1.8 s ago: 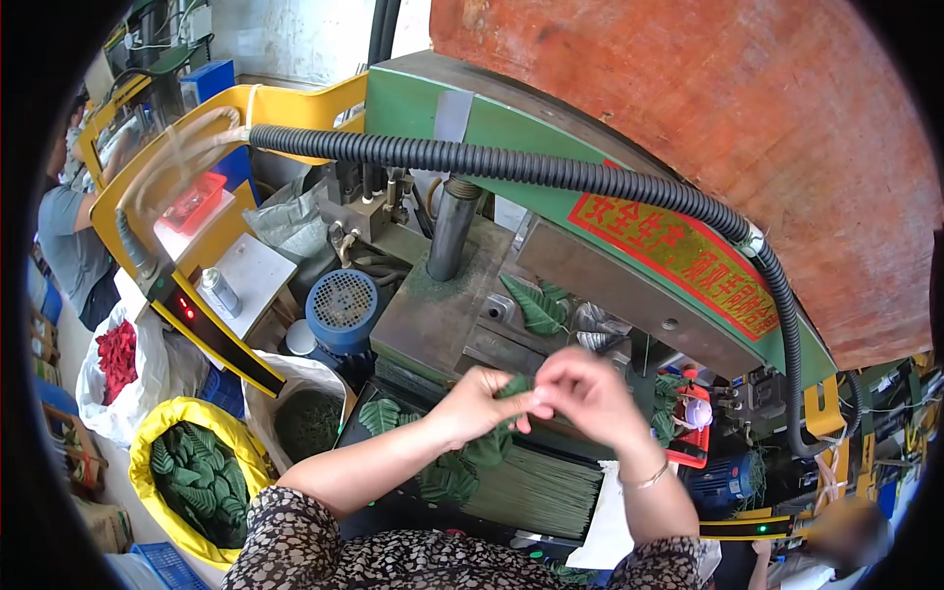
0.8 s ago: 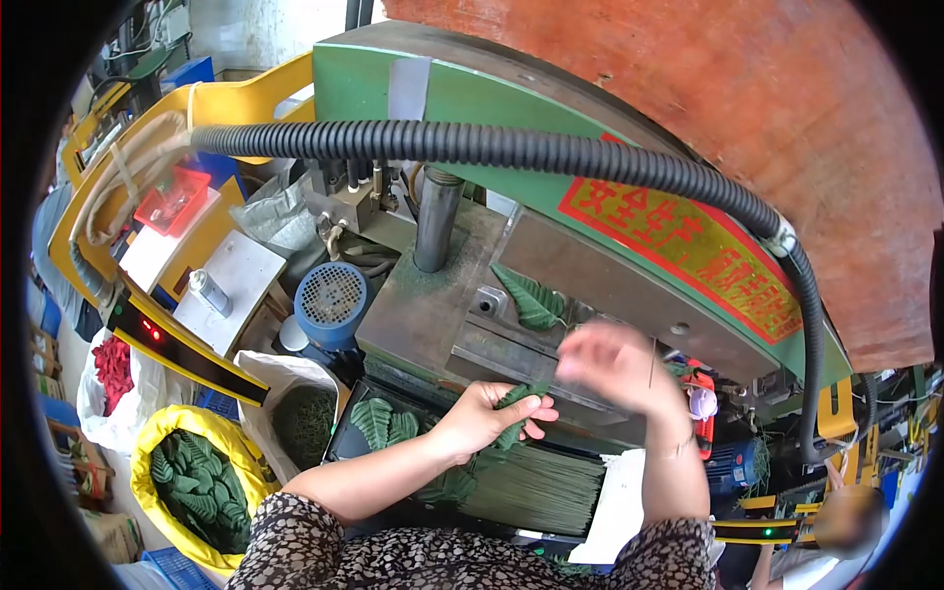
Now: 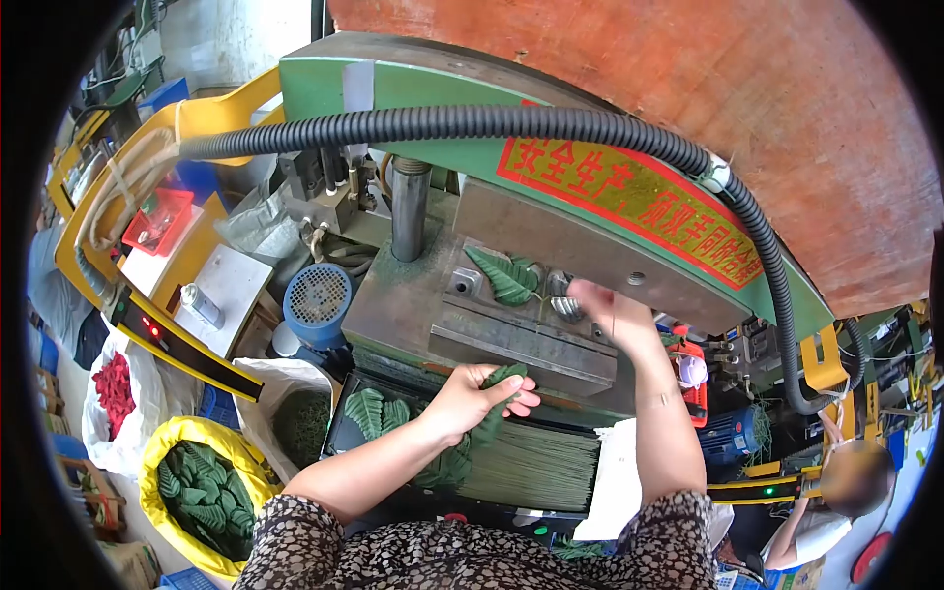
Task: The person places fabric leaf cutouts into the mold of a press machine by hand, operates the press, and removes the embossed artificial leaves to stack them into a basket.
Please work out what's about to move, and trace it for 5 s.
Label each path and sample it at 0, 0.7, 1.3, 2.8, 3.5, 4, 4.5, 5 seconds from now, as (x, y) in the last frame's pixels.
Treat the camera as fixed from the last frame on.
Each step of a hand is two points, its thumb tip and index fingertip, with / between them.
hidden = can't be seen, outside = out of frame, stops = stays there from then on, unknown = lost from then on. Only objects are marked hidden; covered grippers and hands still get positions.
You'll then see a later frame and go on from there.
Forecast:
bunch of green fabric leaf cutouts: (497, 398) (465, 366) (479, 279) hidden hidden hidden hidden hidden
thin green wire stem: hidden hidden hidden hidden hidden hidden (704, 404) (597, 303)
left hand: (519, 379)/(531, 387) (492, 322)/(509, 321) (500, 294)/(481, 288) (366, 499)/(346, 493) (344, 476)/(343, 477) (313, 453)/(315, 456) (302, 446)/(308, 455) (308, 416)/(316, 423)
right hand: (576, 301)/(580, 293) (604, 280)/(611, 270) (593, 275)/(595, 265) (542, 531)/(551, 532) (482, 438)/(483, 438) (712, 454)/(717, 447) (787, 460)/(787, 454) (623, 352)/(632, 364)

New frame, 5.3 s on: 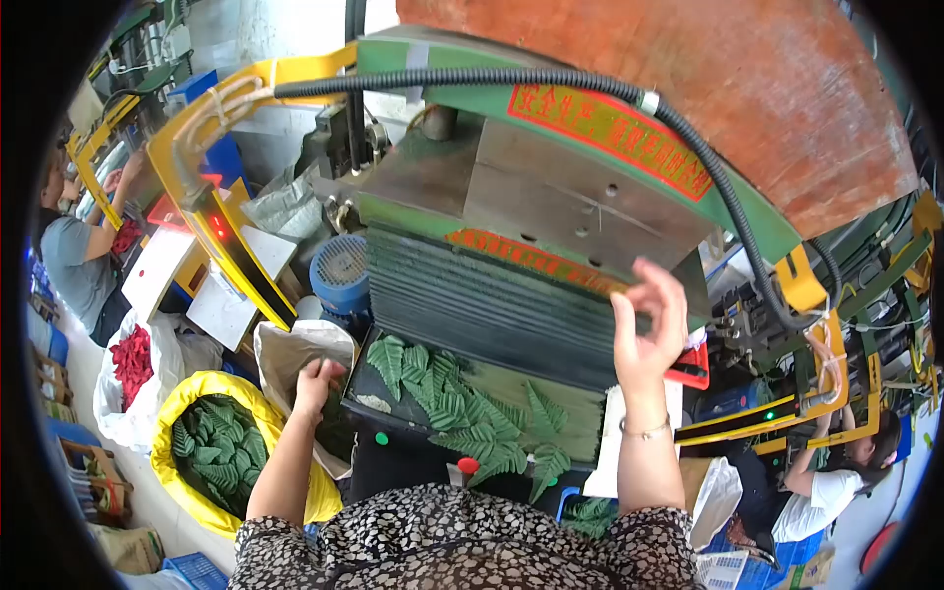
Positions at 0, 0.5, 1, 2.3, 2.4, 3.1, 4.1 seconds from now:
bunch of green fabric leaf cutouts: hidden hidden hidden (313, 377) (320, 384) (437, 381) (463, 385)
embossed green leaf sprig: (512, 438) (519, 441) (540, 440) (630, 435) stops
left hand: (332, 363)/(341, 371) (466, 424)/(465, 414) (536, 436)/(538, 430) (323, 359)/(326, 363) (327, 364)/(329, 368) (446, 360)/(455, 368) (473, 341)/(482, 335)
right hand: (613, 294)/(627, 282) (545, 442)/(545, 436) (563, 451)/(565, 450) (402, 382)/(404, 373) (390, 382)/(391, 373) (490, 390)/(491, 383) (527, 359)/(529, 354)

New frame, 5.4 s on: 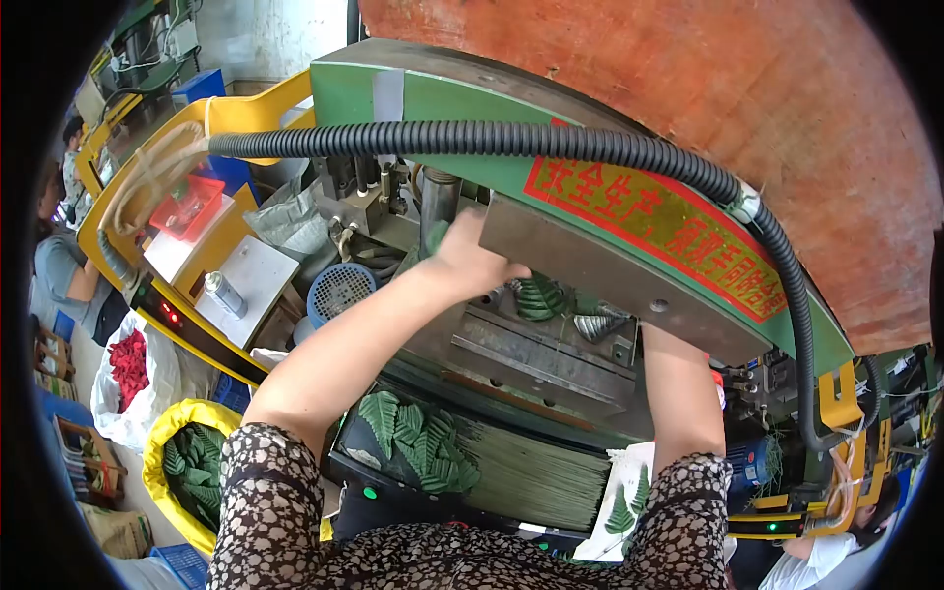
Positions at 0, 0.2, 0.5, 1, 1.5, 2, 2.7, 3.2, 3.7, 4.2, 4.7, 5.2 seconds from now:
bunch of green fabric leaf cutouts: (440, 239) (457, 260) (471, 245) (485, 321) (500, 403) (521, 400) (494, 385) (590, 313) hidden hidden hidden hidden
left hand: (524, 262)/(531, 225) (531, 287)/(542, 253) (556, 255)/(567, 224) (537, 277)/(544, 265) (543, 371)/(551, 380) (529, 405)/(541, 397) (525, 381)/(537, 377) (643, 333)/(642, 324) (547, 311)/(531, 299) (502, 363)/(479, 361) (364, 503)/(344, 493) (369, 498)/(350, 491)
right hand: (611, 275)/(616, 266) (608, 261)/(613, 250) (607, 263)/(614, 248) (599, 268)/(607, 246) (569, 347)/(569, 332) (633, 287)/(645, 270) (622, 311)/(631, 311) (601, 325)/(603, 309) (610, 319)/(608, 321) (645, 254)/(649, 243) (544, 524)/(548, 520) (540, 546)/(553, 551)

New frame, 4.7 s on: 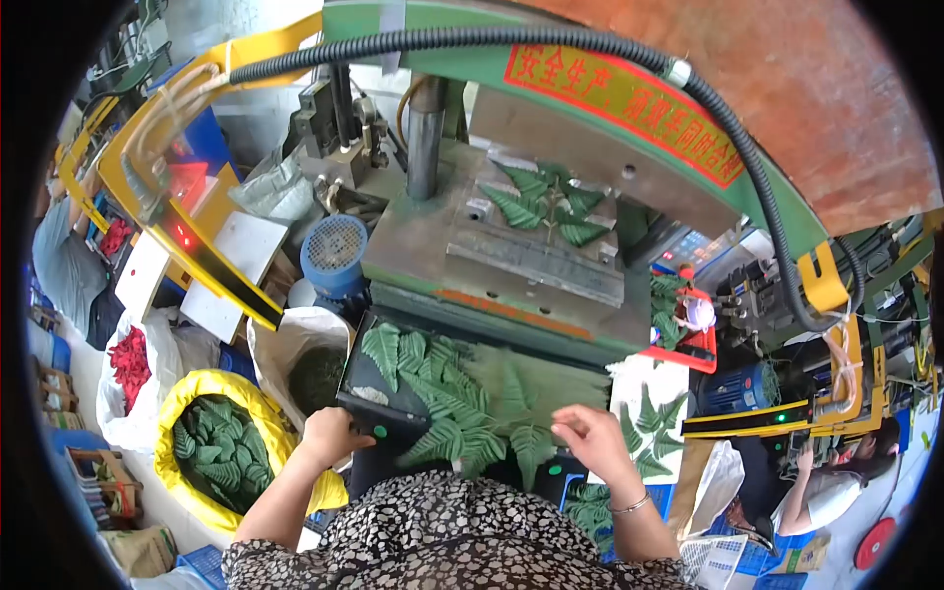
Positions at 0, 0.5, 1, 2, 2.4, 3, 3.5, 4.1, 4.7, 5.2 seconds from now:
bunch of green fabric leaf cutouts: hidden hidden hidden hidden hidden hidden (417, 419) (409, 413) (400, 408) (439, 382)
embossed green leaf sprig: (494, 425) (483, 426) (483, 426) (483, 426) (483, 426) (483, 426) (480, 430) (648, 428) stops
left hand: (376, 439)/(355, 433) (380, 436)/(361, 432) (370, 431)/(357, 430) (330, 392)/(334, 392) (319, 386)/(324, 388) (326, 356)/(338, 362) (424, 414)/(422, 406) (330, 362)/(324, 365) (405, 372)/(416, 377) (445, 341)/(459, 343)
right hand: (555, 431)/(558, 427) (553, 468)/(567, 472) (551, 448)/(560, 451) (779, 328)/(778, 317) (780, 442)/(786, 428) (630, 269)/(650, 255) (519, 430)/(518, 422) (643, 464)/(647, 466) (599, 427)/(604, 429) (558, 434)/(558, 426)

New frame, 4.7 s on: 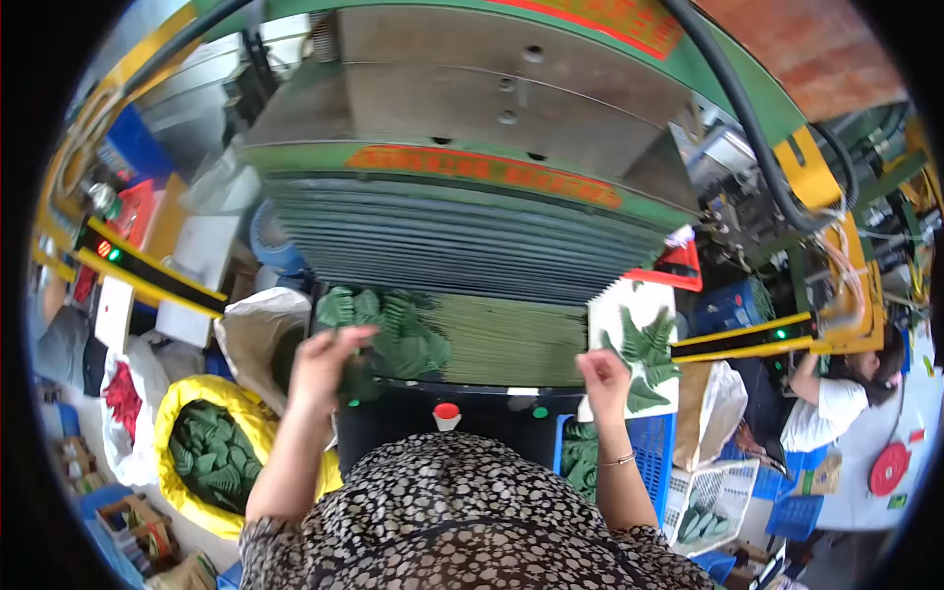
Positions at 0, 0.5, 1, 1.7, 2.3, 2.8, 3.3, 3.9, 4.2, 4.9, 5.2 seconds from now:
bunch of green fabric leaf cutouts: (354, 372) (389, 337) (416, 345) (423, 346) (419, 263) (363, 132) (349, 131) (360, 93) (380, 133) (440, 247) (413, 214)
green fabric leaf: hidden (480, 386) (445, 338) (476, 347) (537, 322) (542, 192) (485, 119) (436, 125) stops
left hand: (352, 333)/(365, 336) (386, 290)/(404, 290) (423, 306)/(438, 318) (444, 314)/(456, 325) (456, 289)/(432, 250) (455, 122)/(433, 125) (426, 120)/(418, 99) (450, 63)/(454, 42) (435, 90)/(441, 79) (467, 201)/(482, 222) (441, 193)/(458, 187)
right hand: (578, 361)/(584, 362) (519, 376)/(516, 366) (436, 311)/(437, 299) (455, 324)/(456, 312) (526, 279)/(525, 273) (551, 162)/(553, 152) (528, 60)/(528, 48) (534, 70)/(526, 68) (516, 74)/(505, 75) (477, 206)/(478, 198) (529, 135)/(536, 129)

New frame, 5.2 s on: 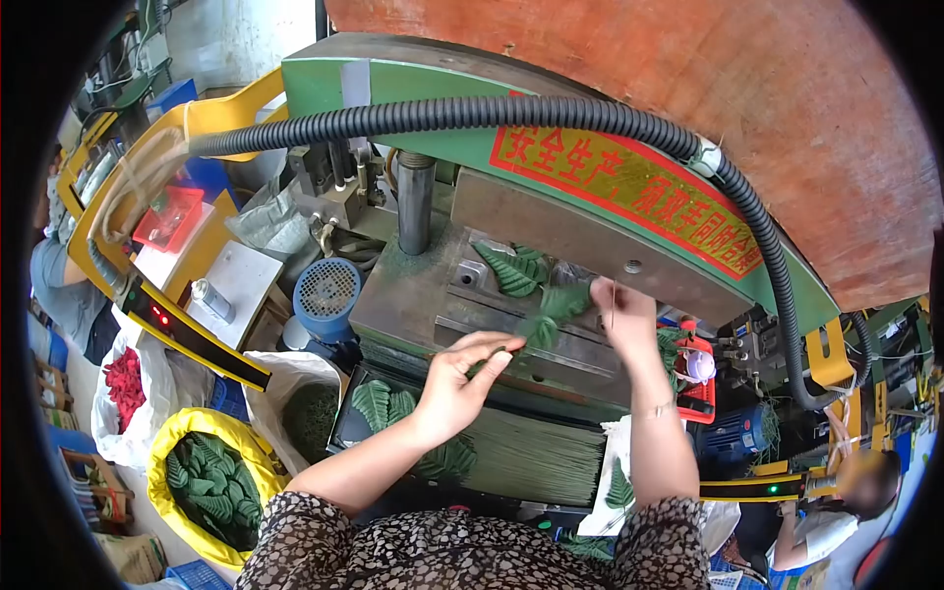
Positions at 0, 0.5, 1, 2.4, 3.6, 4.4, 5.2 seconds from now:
bunch of green fabric leaf cutouts: (479, 366) (489, 380) (488, 375) (473, 252) hidden hidden hidden
green fabric leaf: hidden hidden (539, 388) (578, 298) (578, 298) hidden hidden
left hand: (509, 353)/(524, 346) (518, 363)/(533, 362) (526, 367)/(537, 367) (496, 268)/(478, 262) (440, 407)/(420, 402) (374, 488)/(356, 482) (353, 467)/(358, 470)
right hand: (591, 288)/(598, 282) (604, 254)/(614, 234) (570, 350)/(573, 349) (594, 261)/(596, 251) (535, 510)/(538, 506) (544, 524)/(555, 529) (484, 439)/(489, 435)

